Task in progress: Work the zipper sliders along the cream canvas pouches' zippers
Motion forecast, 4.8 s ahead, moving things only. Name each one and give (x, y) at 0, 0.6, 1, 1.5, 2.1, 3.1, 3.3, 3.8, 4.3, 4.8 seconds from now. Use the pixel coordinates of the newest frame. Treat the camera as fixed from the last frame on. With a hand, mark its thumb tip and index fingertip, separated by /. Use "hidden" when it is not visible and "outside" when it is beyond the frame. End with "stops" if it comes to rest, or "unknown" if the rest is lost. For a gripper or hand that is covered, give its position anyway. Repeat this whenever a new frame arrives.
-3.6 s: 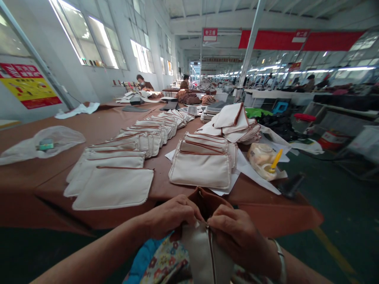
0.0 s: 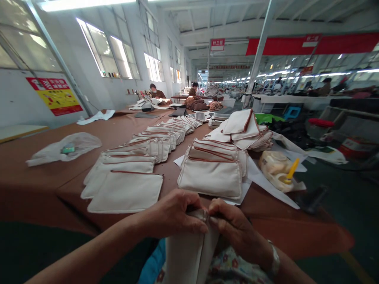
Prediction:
cream canvas pouch with brown zipper: (191, 248) (211, 240) (209, 243) (212, 251) (219, 258) (221, 273) (225, 276) (223, 276) (229, 276) (227, 276)
left hand: (212, 236)/(203, 223) (216, 217)/(212, 220) (212, 216)/(212, 220) (219, 230)/(214, 237) (219, 231)/(214, 236) (231, 242)/(212, 251) (232, 246)/(219, 253) (226, 243)/(220, 249) (211, 232)/(217, 237) (211, 236)/(213, 243)
right hand: (212, 220)/(210, 223) (217, 205)/(218, 218) (224, 219)/(217, 216) (224, 225)/(221, 229) (217, 229)/(222, 228) (233, 246)/(228, 254) (238, 228)/(231, 235) (234, 242)/(235, 250) (230, 232)/(222, 242) (227, 234)/(228, 250)

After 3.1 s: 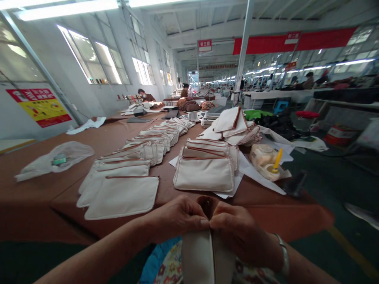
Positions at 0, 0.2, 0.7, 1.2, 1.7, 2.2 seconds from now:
cream canvas pouch with brown zipper: (207, 252) (210, 254) (208, 255) (214, 253) (214, 255) (215, 259)
left hand: (214, 225)/(200, 236) (215, 228)/(206, 237) (211, 228)/(207, 234) (198, 220)/(203, 223) (200, 225)/(202, 230) (197, 230)/(198, 241)
right hand: (218, 229)/(213, 236) (221, 214)/(216, 221) (217, 225)/(219, 233) (214, 218)/(210, 228) (211, 220)/(214, 234) (213, 227)/(213, 235)

